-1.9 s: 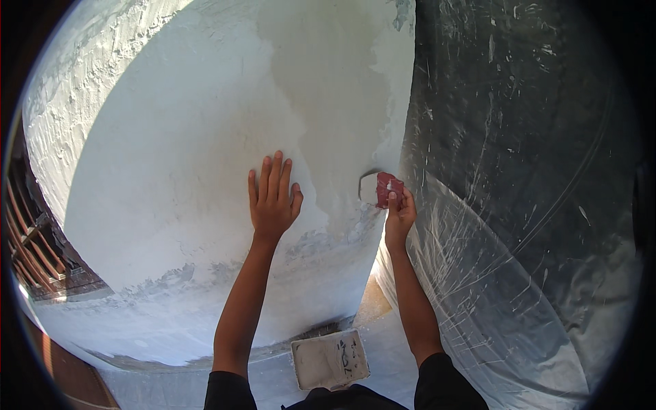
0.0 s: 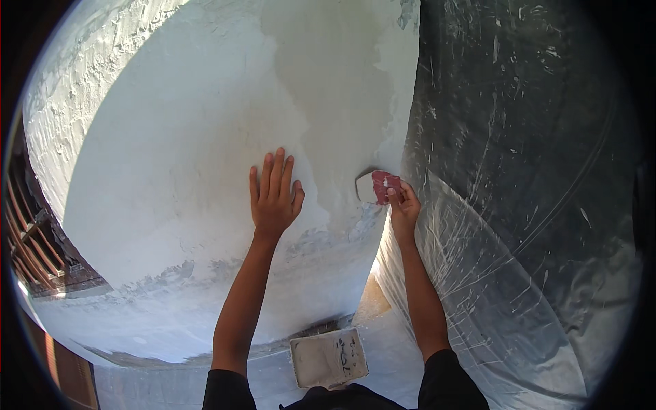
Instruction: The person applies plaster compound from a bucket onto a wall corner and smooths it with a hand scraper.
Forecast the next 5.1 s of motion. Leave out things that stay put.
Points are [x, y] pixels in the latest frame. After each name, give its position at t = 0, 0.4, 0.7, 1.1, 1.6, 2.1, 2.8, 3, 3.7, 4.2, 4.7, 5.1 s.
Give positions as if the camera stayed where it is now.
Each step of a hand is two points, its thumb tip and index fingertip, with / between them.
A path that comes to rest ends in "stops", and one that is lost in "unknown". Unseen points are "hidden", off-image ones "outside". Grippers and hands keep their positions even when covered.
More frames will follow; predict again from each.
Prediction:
red plastic hand scraper: [378, 188] [384, 184] [371, 172] [400, 162] [385, 180] [361, 185] [366, 235] [356, 270] [345, 363] [329, 373] [343, 366] [336, 372]
right hand: [393, 187]/[396, 179] [393, 186]/[396, 178] [381, 175]/[384, 167] [406, 169]/[408, 161] [396, 185]/[398, 176] [376, 188]/[381, 179] [376, 238]/[377, 230] [365, 270]/[366, 262] [351, 360]/[351, 356] [335, 372]/[332, 368] [347, 364]/[348, 360] [339, 370]/[338, 366]

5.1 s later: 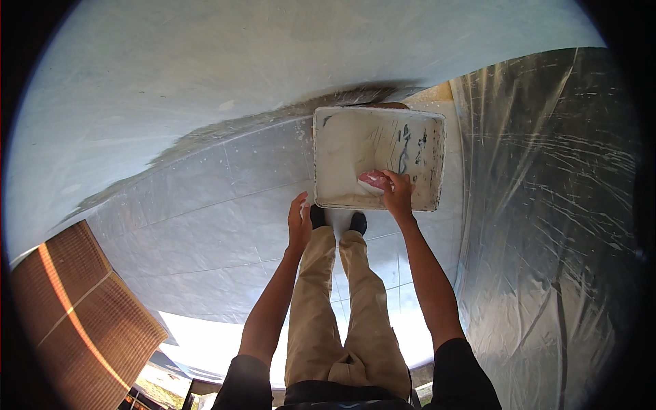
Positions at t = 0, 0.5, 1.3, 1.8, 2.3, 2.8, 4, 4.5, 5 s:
red plastic hand scraper: [374, 182] [373, 189] [374, 192] [372, 191] [397, 187] [482, 142] hidden hidden hidden
left hand: [305, 205]/[304, 193] [301, 207]/[300, 196] [301, 208]/[301, 197] [297, 209]/[299, 197] [299, 188]/[301, 175] [344, 87]/[358, 61] unknown
right hand: [380, 180]/[380, 172] [383, 186]/[377, 180] [382, 187]/[377, 182] [378, 185]/[374, 179] [406, 178]/[403, 172] [498, 158]/[498, 135] unknown

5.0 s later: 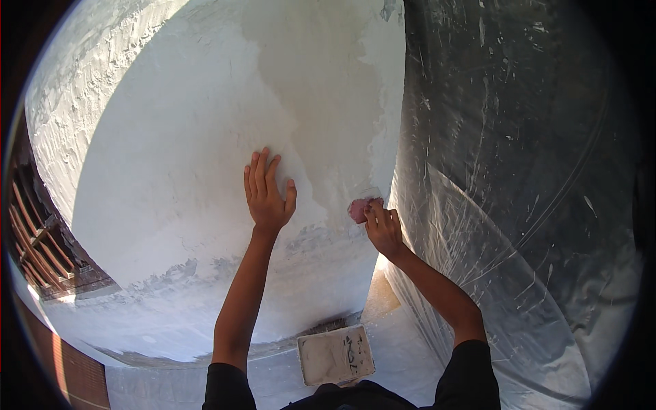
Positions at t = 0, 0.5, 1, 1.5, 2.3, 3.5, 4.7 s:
red plastic hand scraper: [365, 210] [373, 224] [375, 211] [372, 158] [376, 181] [387, 195] [375, 183]
right hand: [371, 218]/[369, 210] [377, 235]/[377, 224] [385, 215]/[384, 207] [383, 158]/[384, 145] [384, 182]/[388, 170] [387, 198]/[390, 191] [386, 184]/[390, 177]

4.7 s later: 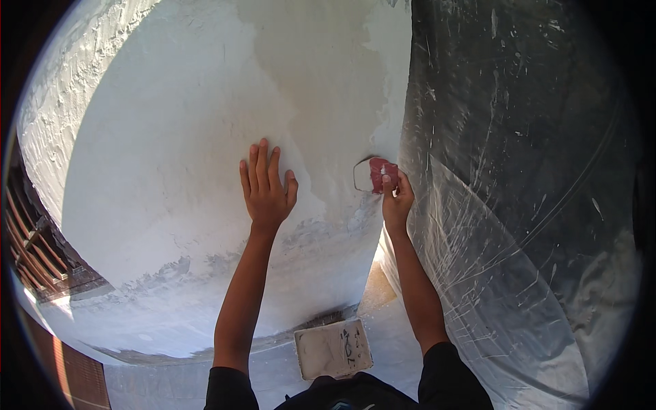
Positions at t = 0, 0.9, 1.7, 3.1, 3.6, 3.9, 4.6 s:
red plastic hand scraper: [375, 175] [377, 199] [377, 199] [383, 192] [370, 198] [373, 198] [387, 187]
right hand: [387, 177]/[390, 169] [383, 201]/[386, 193] [384, 201]/[387, 195] [387, 194]/[389, 188] [383, 196]/[385, 188] [383, 196]/[386, 189] [394, 191]/[395, 184]

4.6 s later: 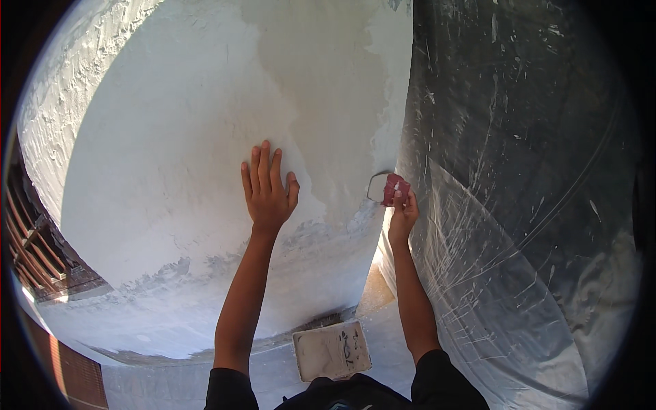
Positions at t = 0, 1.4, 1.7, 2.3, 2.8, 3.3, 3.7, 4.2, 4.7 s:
red plastic hand scraper: [390, 190] [377, 204] [374, 202] [372, 194] [389, 183] [393, 184] [385, 181] [396, 172] [372, 168]
right hand: [396, 193]/[397, 186] [388, 201]/[390, 194] [386, 200]/[389, 192] [386, 191]/[388, 184] [392, 186]/[395, 177] [396, 187]/[398, 180] [393, 184]/[394, 177] [402, 175]/[402, 170] [391, 167]/[391, 160]

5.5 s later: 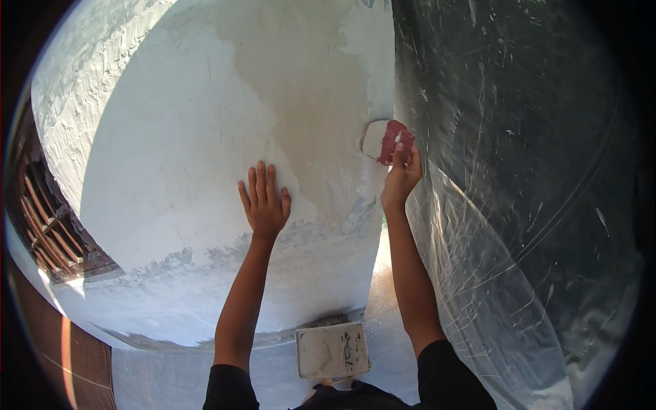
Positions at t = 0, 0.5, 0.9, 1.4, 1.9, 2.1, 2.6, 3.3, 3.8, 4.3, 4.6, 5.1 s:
red plastic hand scraper: [388, 142] [368, 140] [394, 151] [366, 188] [386, 203] [384, 228] [358, 299] [347, 364] [332, 370] [331, 371] [339, 370] [349, 368]
right hand: [394, 145]/[396, 138] [383, 140]/[388, 133] [398, 155]/[399, 147] [382, 187]/[384, 180] [397, 206]/[395, 203] [394, 228]/[393, 225] [366, 296]/[365, 293] [352, 360]/[352, 357] [337, 369]/[335, 366] [335, 370]/[332, 367] [343, 366]/[340, 365] [348, 361]/[348, 360]

